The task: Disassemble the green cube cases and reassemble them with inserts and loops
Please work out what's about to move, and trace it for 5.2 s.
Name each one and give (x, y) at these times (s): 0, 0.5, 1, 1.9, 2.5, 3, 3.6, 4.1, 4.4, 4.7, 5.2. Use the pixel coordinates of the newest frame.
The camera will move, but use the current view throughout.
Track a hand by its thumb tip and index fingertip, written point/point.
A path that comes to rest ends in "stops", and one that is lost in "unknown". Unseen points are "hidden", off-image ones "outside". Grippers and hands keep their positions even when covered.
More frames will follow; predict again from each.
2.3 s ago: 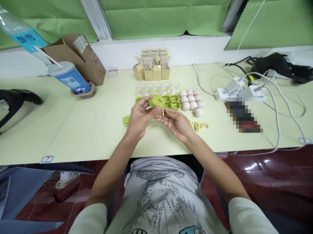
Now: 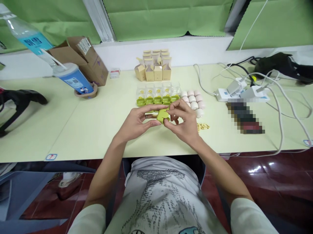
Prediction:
green plastic case base: (163, 116) (154, 115) (148, 112) (140, 109) stops
small yellow loop: hidden (175, 113) (175, 112) (210, 124) hidden hidden hidden hidden hidden hidden hidden
pile of yellow loops: (202, 127) (202, 127) (202, 127) (202, 127) (195, 127) stops
left hand: (165, 126)/(168, 108) (160, 124)/(158, 107) (151, 119)/(150, 108) (141, 114)/(135, 104) (141, 116)/(134, 104) (141, 116)/(134, 104) (140, 112)/(133, 104) (147, 116)/(135, 97) (148, 116)/(135, 96) (147, 114)/(137, 97) (133, 87)/(127, 87)
right hand: (165, 116)/(163, 117) (174, 113)/(173, 112) (175, 112)/(176, 115) (213, 124)/(210, 124) (190, 131)/(197, 120) (186, 131)/(184, 122) (189, 127)/(193, 127) (201, 114)/(203, 106) (184, 113)/(182, 110) (178, 107)/(177, 110) (186, 77)/(189, 82)

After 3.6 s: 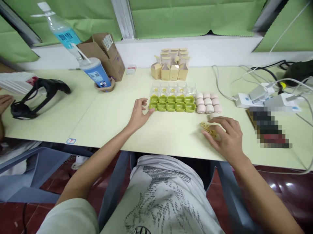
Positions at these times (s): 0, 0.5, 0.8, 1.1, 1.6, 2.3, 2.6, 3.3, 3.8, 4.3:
left hand: (153, 109)/(147, 100) (159, 114)/(149, 93) (159, 114)/(149, 93) (159, 112)/(150, 94) (148, 84)/(142, 84) (145, 92)/(143, 88) (144, 93)/(143, 88) (122, 86)/(109, 78) unknown
right hand: (202, 130)/(206, 131) (217, 117)/(221, 109) (198, 115)/(195, 111) (191, 108)/(190, 111) (204, 77)/(206, 83) (227, 83)/(227, 83) (225, 84)/(225, 84) (236, 82)/(236, 81) (235, 82)/(233, 82) (232, 84)/(229, 83)

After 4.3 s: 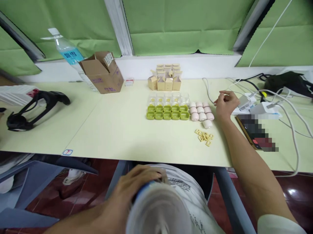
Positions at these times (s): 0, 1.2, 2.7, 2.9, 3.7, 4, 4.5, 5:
green plastic case base: (150, 116) (150, 116) (150, 116) (150, 116) (157, 115) (165, 121) (169, 123) (171, 125)
blue drink cup with straw: hidden (164, 199) (103, 88) stops
small yellow loop: hidden hidden hidden hidden (180, 115) (174, 119) (171, 123) (172, 123)

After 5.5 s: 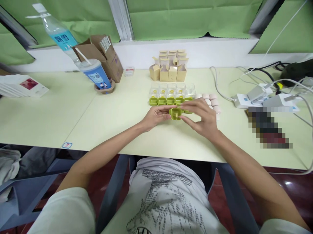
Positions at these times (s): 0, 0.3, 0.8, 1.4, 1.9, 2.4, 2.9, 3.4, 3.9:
left hand: (173, 118)/(177, 107) (174, 117)/(177, 105) (175, 118)/(178, 106) (175, 117)/(174, 106) (175, 118)/(173, 108) (176, 119)/(175, 110) (175, 116)/(173, 114) stops
right hand: (178, 116)/(178, 110) (177, 113)/(175, 107) (176, 112)/(174, 107) (177, 114)/(176, 112) (175, 115)/(171, 114) (175, 117)/(173, 117) (174, 117)/(175, 113) stops

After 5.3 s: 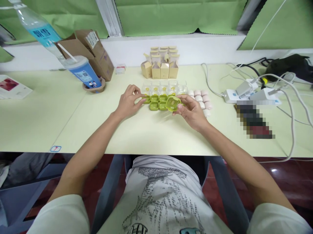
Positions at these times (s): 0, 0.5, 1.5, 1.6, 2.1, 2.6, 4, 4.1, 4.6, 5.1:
green plastic case base: (173, 103) (172, 106) (142, 100) (144, 100) stops
green plastic case base: (146, 99) (143, 108) (142, 113) (142, 113) (142, 113) (142, 113) (163, 123) (163, 122) (162, 116) (162, 118)
small yellow loop: (173, 103) (160, 100) (143, 97) (144, 96) stops
small yellow loop: hidden hidden hidden hidden hidden hidden (175, 115) (168, 117) (164, 116) hidden
left hand: (147, 98)/(146, 98) (142, 111)/(139, 111) (147, 105)/(140, 99) (148, 105)/(141, 100) (149, 102)/(141, 99) (145, 100)/(141, 96) (167, 134)/(167, 120) (167, 133)/(166, 120) (168, 123)/(167, 110) (169, 126)/(169, 113)
right hand: (176, 106)/(175, 99) (174, 109)/(173, 101) (176, 108)/(169, 109) (175, 109)/(168, 110) (174, 110)/(168, 114) (174, 113)/(167, 116) (175, 118)/(172, 115) (168, 120)/(167, 118) (165, 119)/(164, 120) (166, 121)/(163, 123)

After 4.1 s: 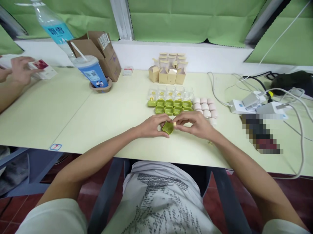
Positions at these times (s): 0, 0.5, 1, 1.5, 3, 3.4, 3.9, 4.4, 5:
green plastic case base: (168, 127) (167, 121) (167, 124) (169, 125) (177, 123) (176, 127) (174, 123) (152, 108) (150, 109)
small yellow loop: (175, 124) (171, 121) hidden hidden (172, 118) (172, 119) (173, 116) (153, 102) (150, 104)
left hand: (172, 139)/(171, 125) (174, 129)/(173, 116) (175, 132)/(175, 119) (175, 137)/(176, 120) (173, 119)/(170, 119) (174, 120)/(167, 121) (171, 125)/(170, 114) (156, 117)/(150, 102) (150, 114)/(144, 106)
right hand: (175, 126)/(174, 124) (171, 125)/(169, 126) (172, 126)/(168, 129) (172, 125)/(171, 129) (172, 127)/(177, 119) (170, 129)/(174, 122) (173, 122)/(175, 120) (176, 119)/(172, 113) (179, 119)/(172, 118)

